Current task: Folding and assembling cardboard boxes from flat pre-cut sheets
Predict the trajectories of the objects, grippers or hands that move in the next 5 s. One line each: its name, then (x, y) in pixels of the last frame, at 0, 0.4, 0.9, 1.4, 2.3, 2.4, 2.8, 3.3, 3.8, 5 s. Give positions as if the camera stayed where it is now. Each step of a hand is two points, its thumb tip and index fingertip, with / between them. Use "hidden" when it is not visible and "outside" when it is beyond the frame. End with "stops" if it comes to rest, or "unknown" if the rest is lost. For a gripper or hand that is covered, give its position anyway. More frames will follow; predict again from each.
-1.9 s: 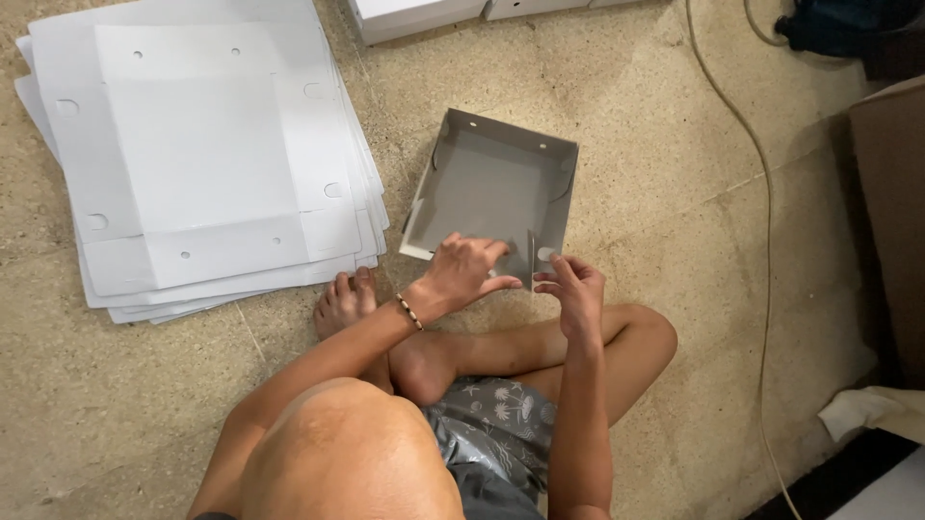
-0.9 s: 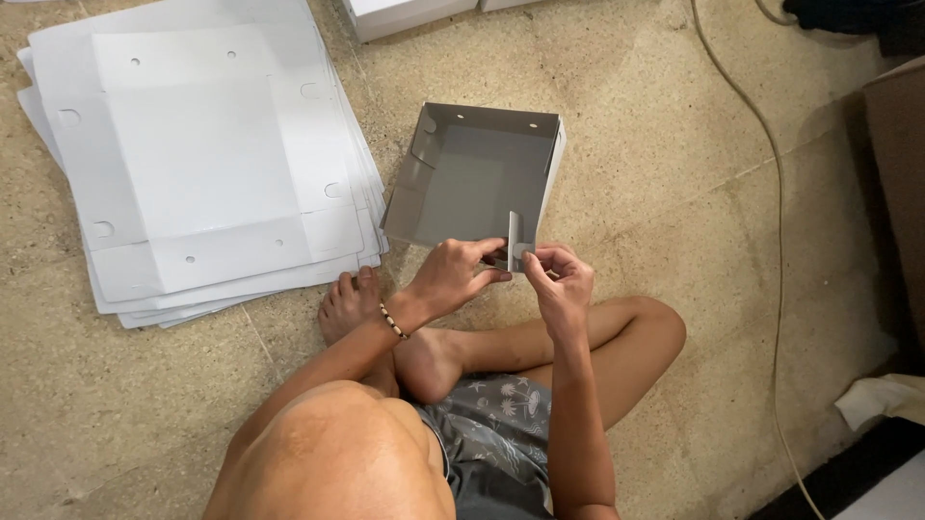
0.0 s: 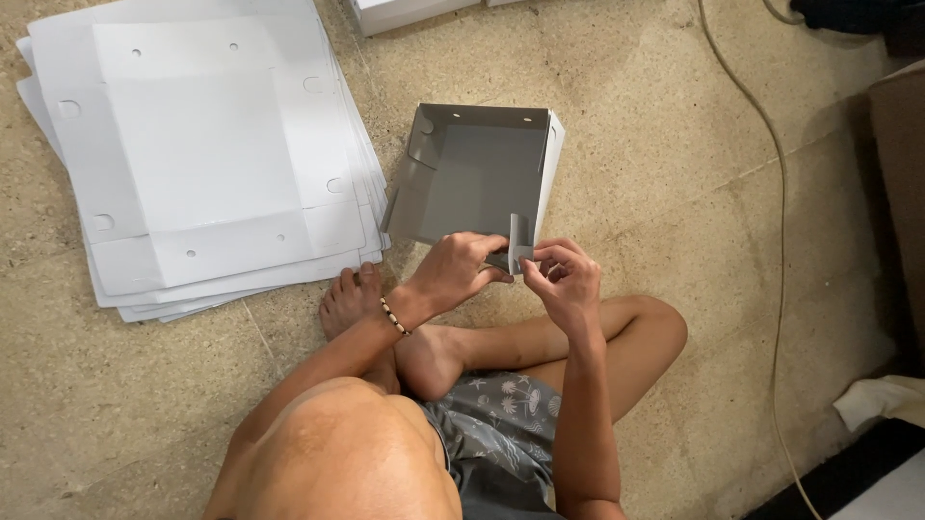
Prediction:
open cardboard box with gray interior: (474, 183) (472, 184) (466, 185) (448, 192) (456, 205) (456, 208) (453, 210) (448, 211) (472, 195) (470, 187)
left hand: (507, 278)/(508, 250) (506, 280)/(504, 257) (507, 281)/(502, 258) (511, 274)/(510, 243) (497, 307)/(505, 284) (494, 305)/(507, 279) (479, 278)/(490, 249) (386, 221)/(369, 198) (410, 235)/(405, 224) (410, 244)/(399, 222)
right hand: (524, 263)/(527, 258) (523, 267)/(526, 260) (520, 267)/(522, 262) (511, 260)/(520, 250) (504, 272)/(512, 272) (497, 283)/(512, 273) (500, 293)/(502, 293) (491, 269)/(499, 277) (480, 255)/(484, 247) (421, 267)/(424, 241)

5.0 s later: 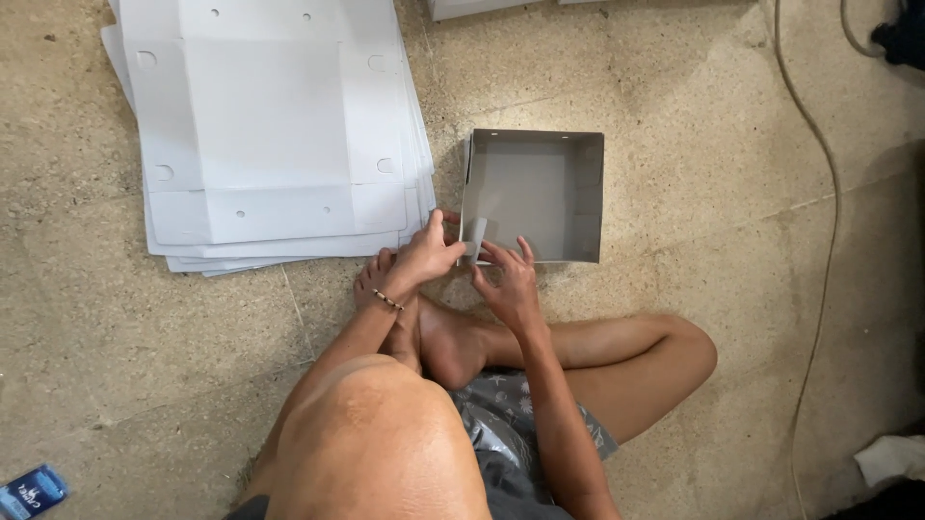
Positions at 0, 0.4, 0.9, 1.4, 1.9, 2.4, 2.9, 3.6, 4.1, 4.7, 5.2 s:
open cardboard box with gray interior: (533, 198) (535, 199) (531, 206) (533, 205) (533, 206) (538, 204) (541, 209) (545, 210) (541, 215) (540, 218) (534, 219)
right hand: (474, 269)/(481, 244) (473, 269)/(478, 243) (470, 274)/(472, 250) (473, 273)/(478, 249) (472, 271)/(480, 251) (476, 268)/(483, 245) (476, 267)/(482, 240) (473, 272)/(478, 252) (539, 269)/(572, 239) (575, 281)/(570, 287) (569, 285)/(569, 292)

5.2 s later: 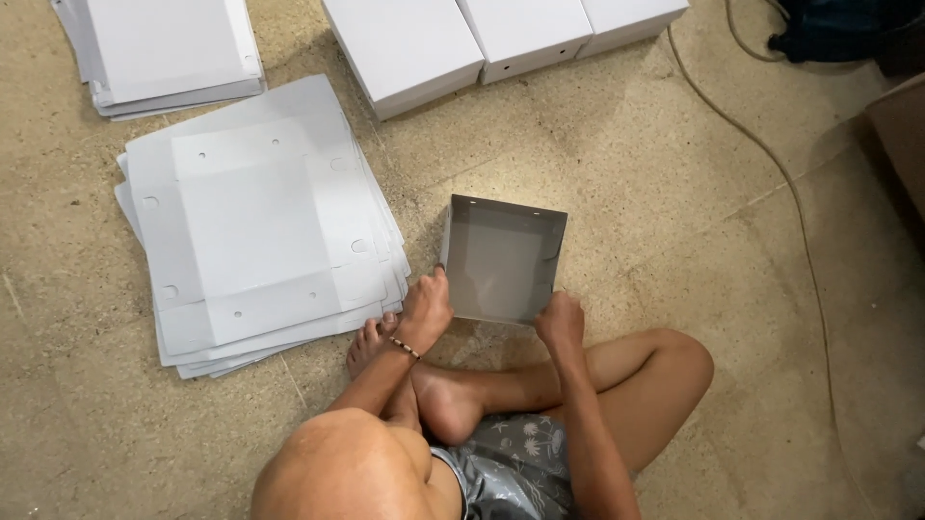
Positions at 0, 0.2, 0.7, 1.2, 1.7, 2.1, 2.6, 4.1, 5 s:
open cardboard box with gray interior: (502, 261) (515, 253) (504, 250) (507, 251) (463, 275) (481, 272) (491, 271) (494, 279) (492, 264)
left hand: (440, 299)/(435, 271) (449, 277)/(437, 244) (447, 297)/(440, 251) (464, 292)/(450, 248) (429, 292)/(385, 254) (441, 287)/(418, 255) (448, 300)/(430, 268) (456, 302)/(443, 270) (441, 295)/(422, 260)
right hand: (551, 315)/(551, 320) (550, 312)/(562, 300) (570, 288)/(592, 276) (548, 295)/(553, 290) (552, 304)/(561, 295) (533, 303)/(543, 288) (548, 301)/(555, 287) (530, 313)/(543, 301) (481, 348)/(474, 352)

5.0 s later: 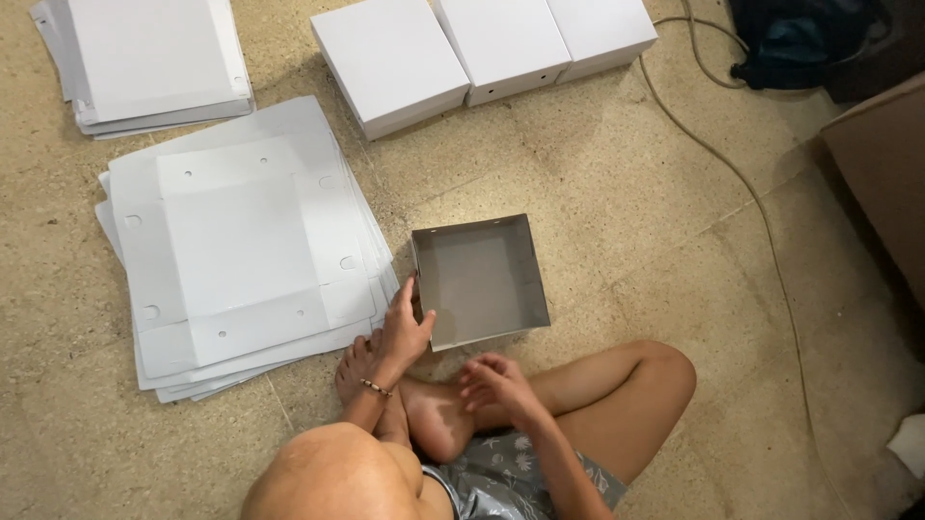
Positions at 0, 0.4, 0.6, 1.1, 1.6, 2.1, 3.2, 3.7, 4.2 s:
open cardboard box with gray interior: (480, 282) (533, 291) (544, 285) (580, 205) (580, 205) (580, 205) (580, 205) (580, 205) (603, 201)
small flat white cardboard lid sheet: (158, 48) (158, 48) (158, 48) (158, 48) (158, 48) (158, 48) (34, 18) (320, 234) (401, 234)
left hand: (429, 313)/(410, 279) (471, 328)/(460, 298) (463, 336)/(460, 316) (462, 348)/(459, 331) (252, 291)/(218, 276) (166, 323)/(116, 321) (181, 338)/(141, 336) (339, 332)/(327, 295) (377, 315)/(386, 293)
right hand: (471, 365)/(464, 369) (520, 342)/(535, 329) (509, 339)/(528, 331) (523, 264)/(552, 244) (451, 318)/(466, 287) (409, 243)/(411, 240) (226, 96)/(231, 100) (427, 324)/(425, 329) (526, 250)/(548, 226)

